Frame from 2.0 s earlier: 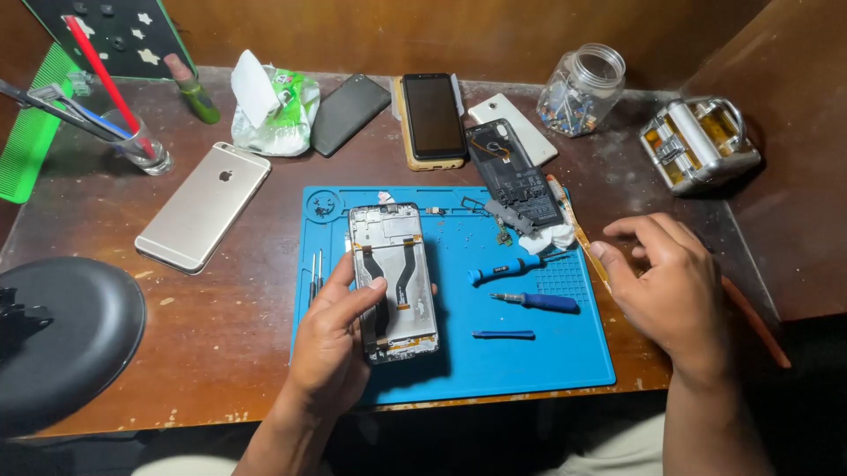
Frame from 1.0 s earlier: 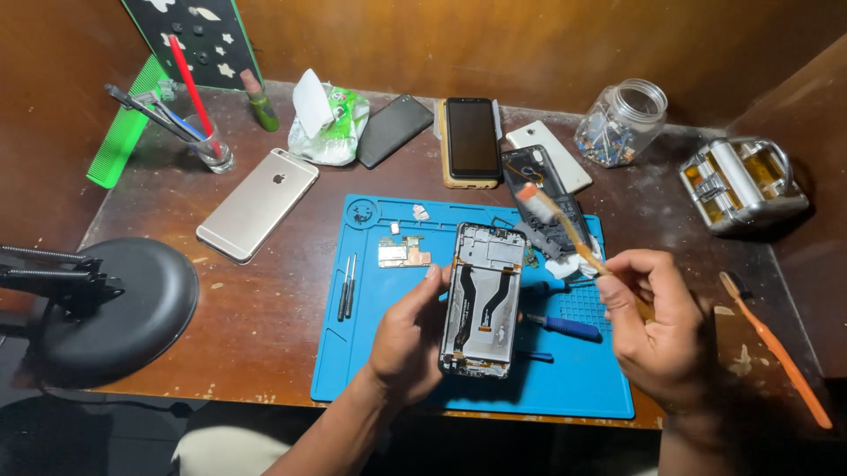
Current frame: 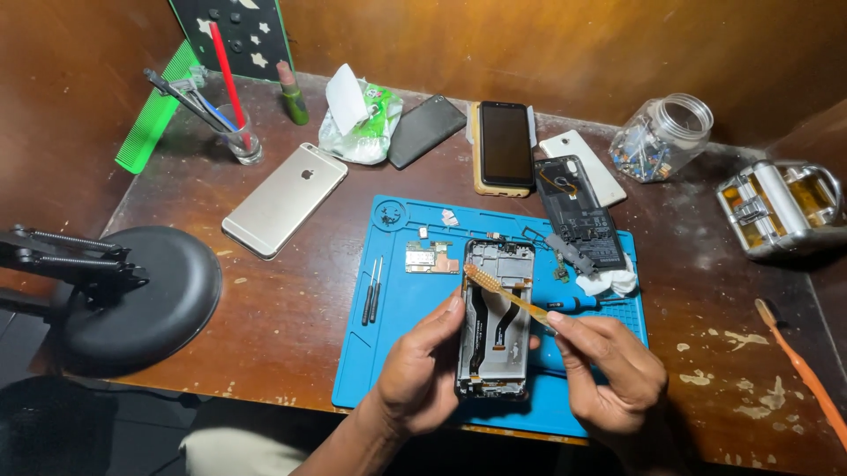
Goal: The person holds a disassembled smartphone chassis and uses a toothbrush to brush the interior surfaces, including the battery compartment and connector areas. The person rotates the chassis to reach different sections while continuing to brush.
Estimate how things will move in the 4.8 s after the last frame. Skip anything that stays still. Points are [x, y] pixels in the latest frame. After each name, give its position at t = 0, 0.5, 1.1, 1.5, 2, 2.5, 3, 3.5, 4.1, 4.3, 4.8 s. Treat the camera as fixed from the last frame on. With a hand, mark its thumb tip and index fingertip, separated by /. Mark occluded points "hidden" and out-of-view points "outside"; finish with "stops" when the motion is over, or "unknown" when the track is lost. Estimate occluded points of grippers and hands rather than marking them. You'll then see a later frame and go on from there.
disassembled smartphone chassis: [496, 319] [499, 326] [499, 327] [493, 324] [496, 326] [495, 326] [495, 325] [492, 321] [484, 314] [483, 312] [477, 307]
translucent amber toothbrush: [545, 316] [560, 314] [568, 309] [548, 320] [565, 311] [560, 310] [551, 316] [564, 306] [560, 309] [554, 312] [564, 312]
left hand: [464, 296]/[508, 285] [464, 299]/[515, 301] [469, 303]/[515, 300] [461, 299]/[507, 293] [466, 304]/[513, 295] [465, 302]/[512, 301] [464, 303]/[508, 295] [462, 303]/[506, 285] [449, 297]/[494, 279] [448, 297]/[492, 278] [439, 293]/[484, 270]
right hand: [559, 337]/[555, 319] [573, 334]/[566, 316] [579, 330]/[577, 311] [563, 339]/[558, 321] [574, 330]/[572, 311] [573, 332]/[570, 313] [565, 335]/[560, 318] [575, 326]/[572, 308] [571, 331]/[567, 309] [566, 335]/[562, 313] [574, 331]/[571, 310]

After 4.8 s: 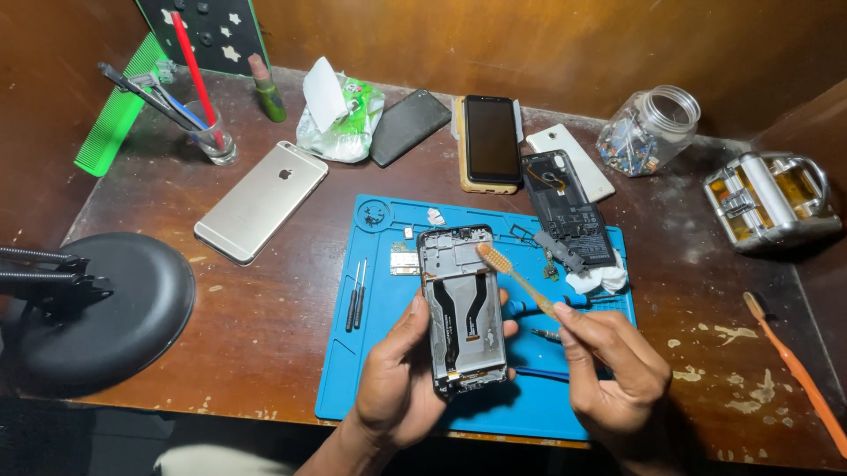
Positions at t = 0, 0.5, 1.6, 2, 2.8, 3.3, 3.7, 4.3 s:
disassembled smartphone chassis: [463, 309] [464, 311] [466, 314] [459, 311] [456, 307] [458, 306] [470, 322] [483, 334]
translucent amber toothbrush: [552, 311] [550, 312] [558, 308] [550, 313] [540, 314] [531, 322] [532, 324] [538, 319]
left hand: [424, 296]/[470, 271] [423, 295]/[471, 273] [427, 300]/[477, 279] [418, 296]/[469, 272] [415, 298]/[464, 270] [425, 309]/[454, 269] [435, 327]/[465, 286] [449, 333]/[486, 295]
right hand: [562, 330]/[558, 309] [564, 330]/[558, 313] [570, 326]/[566, 306] [562, 332]/[558, 315] [547, 339]/[544, 321] [538, 346]/[540, 329] [542, 350]/[542, 333] [547, 345]/[547, 328]

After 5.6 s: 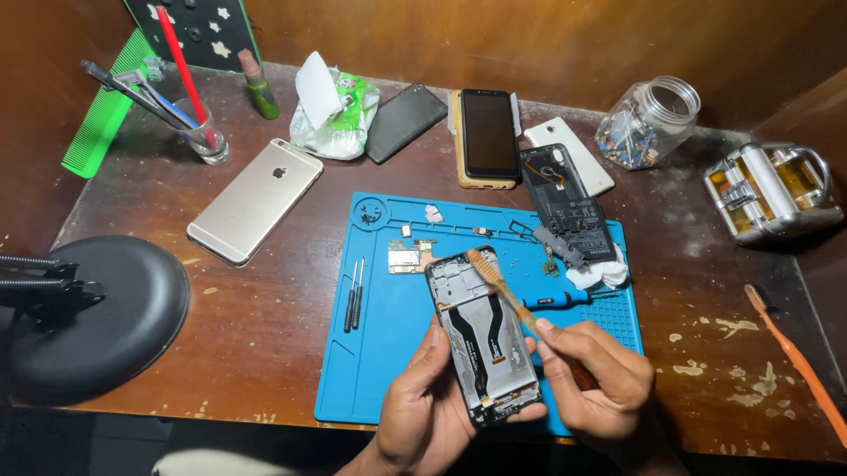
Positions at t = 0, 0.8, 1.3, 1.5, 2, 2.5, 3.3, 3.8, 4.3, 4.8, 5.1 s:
disassembled smartphone chassis: [483, 336] [478, 332] [477, 332] [476, 331] [477, 333] [480, 333] [448, 309] [443, 305] [426, 296] [421, 289] [417, 290]
translucent amber toothbrush: [531, 321] [540, 314] [562, 310] [545, 316] [564, 305] [566, 306] [530, 341] [536, 324] [567, 310] stops
left hand: [443, 331]/[479, 300] [444, 328]/[481, 295] [439, 328]/[479, 293] [438, 326]/[475, 291] [442, 328]/[482, 297] [446, 330]/[482, 297] [408, 312]/[449, 270] [406, 313]/[439, 273] [388, 281]/[425, 259] [433, 282]/[499, 281] [436, 290]/[499, 281]
right hand: [541, 348]/[539, 329] [551, 341]/[549, 324] [569, 335]/[572, 319] [554, 340]/[553, 324] [569, 328]/[573, 314] [572, 328]/[577, 313] [542, 363]/[539, 346] [548, 343]/[546, 327] [577, 332]/[583, 312] stops

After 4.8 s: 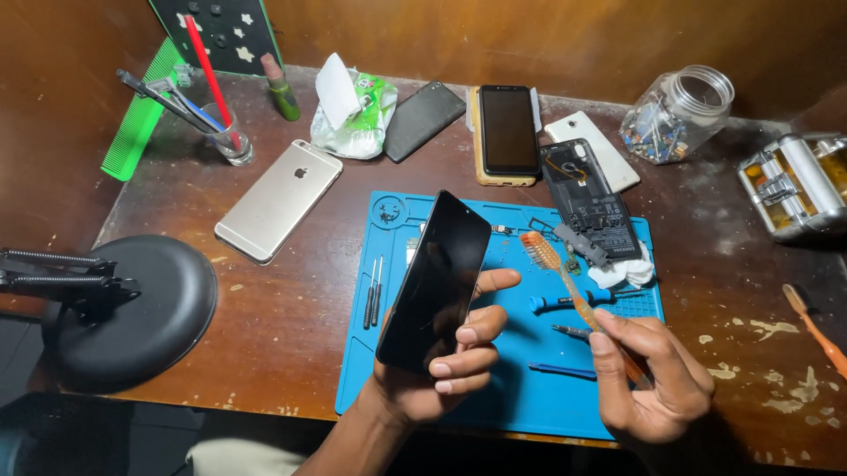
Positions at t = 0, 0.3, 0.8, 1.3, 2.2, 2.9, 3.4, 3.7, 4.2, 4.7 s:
disassembled smartphone chassis: [435, 286] [432, 287] [478, 302] [477, 296] [504, 309] [511, 320] [505, 315] [499, 313] [496, 309] [487, 306]
translucent amber toothbrush: [585, 311] [585, 309] [580, 318] [557, 316] [551, 328] [571, 306] [542, 331] [548, 335] [562, 328] [546, 364]
left hand: [448, 279]/[514, 278] [451, 287]/[514, 278] [472, 285]/[490, 262] [475, 303]/[473, 252] [501, 324]/[499, 264] [507, 331]/[516, 283] [501, 326]/[513, 282] [498, 326]/[506, 276] [509, 360]/[495, 265] [487, 378]/[507, 271]
right hand: [597, 331]/[605, 316] [596, 329]/[604, 312] [591, 341]/[600, 326] [567, 335]/[567, 321] [566, 351]/[564, 336] [580, 328]/[582, 313] [554, 355]/[556, 335] [561, 358]/[561, 340] [575, 344]/[578, 332] [563, 380]/[553, 362]

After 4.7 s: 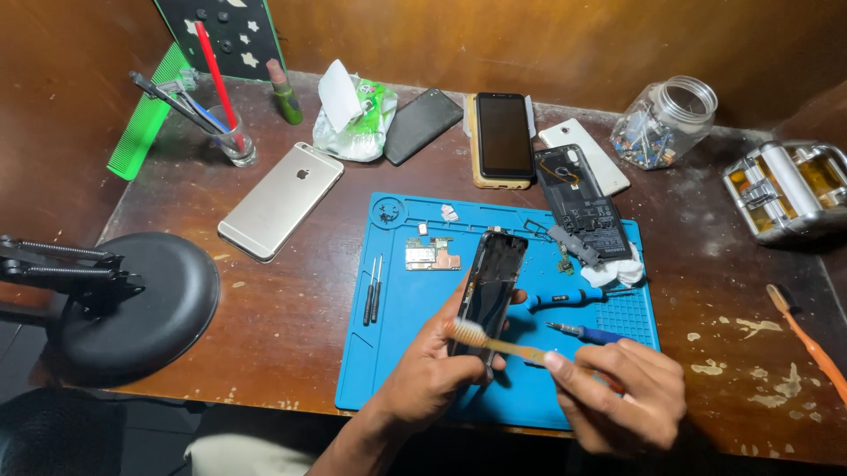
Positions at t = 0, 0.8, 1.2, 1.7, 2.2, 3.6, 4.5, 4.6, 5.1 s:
disassembled smartphone chassis: [486, 304] [489, 309] [491, 312] [491, 317] [489, 324] [488, 328] [493, 340] stops
translucent amber toothbrush: [543, 358] [544, 348] [551, 328] [529, 344] [542, 324] [551, 318] [549, 326] [554, 319] [557, 322]
left hand: [485, 373]/[504, 270] [487, 370]/[512, 287] [497, 367]/[516, 290] [485, 358]/[505, 291] [484, 364]/[510, 301] [482, 365]/[508, 299] [483, 375]/[513, 309] stops
right hand: [559, 374]/[550, 357] [560, 360]/[555, 347] [565, 348]/[566, 330] [543, 365]/[540, 343] [552, 342]/[552, 324] [562, 337]/[560, 319] [561, 345]/[561, 328] [568, 338]/[564, 320] [570, 340]/[569, 320]

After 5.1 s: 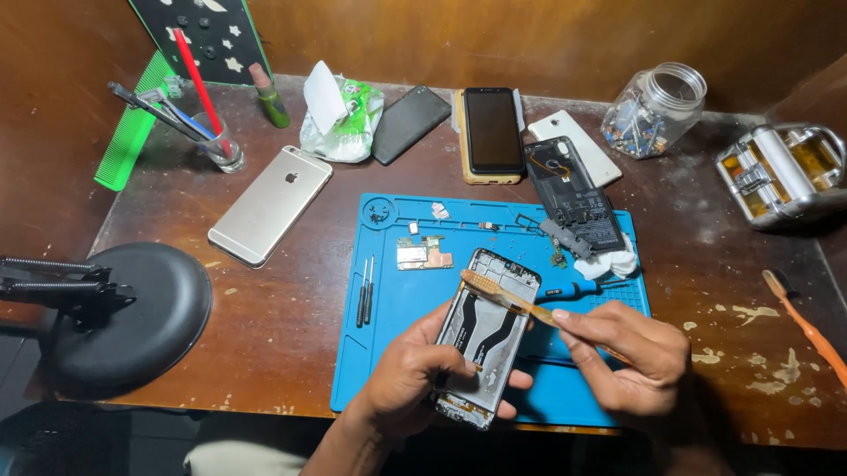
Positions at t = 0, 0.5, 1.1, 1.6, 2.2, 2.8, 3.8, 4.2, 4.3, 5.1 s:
disassembled smartphone chassis: [484, 338] [487, 342] [489, 342] [487, 343] [486, 339] [486, 339] [484, 336] [480, 332] [480, 332] [474, 325]
translucent amber toothbrush: [549, 317] [555, 322] [569, 302] [568, 300] [556, 318] [553, 316] [555, 317] [568, 299] [549, 319] [559, 304]
left hand: [473, 371]/[505, 301] [475, 375]/[507, 307] [475, 375]/[506, 307] [474, 375]/[505, 307] [475, 373]/[505, 306] [474, 372]/[504, 306] [474, 372]/[500, 299] [473, 366]/[494, 290] stops
right hand: [563, 335]/[560, 315] [573, 340]/[566, 322] [583, 321]/[578, 302] [582, 319]/[578, 299] [574, 330]/[570, 313] [570, 335]/[566, 316] [571, 336]/[567, 319] [578, 323]/[575, 304] [567, 338]/[561, 317] [574, 319]/[571, 304]

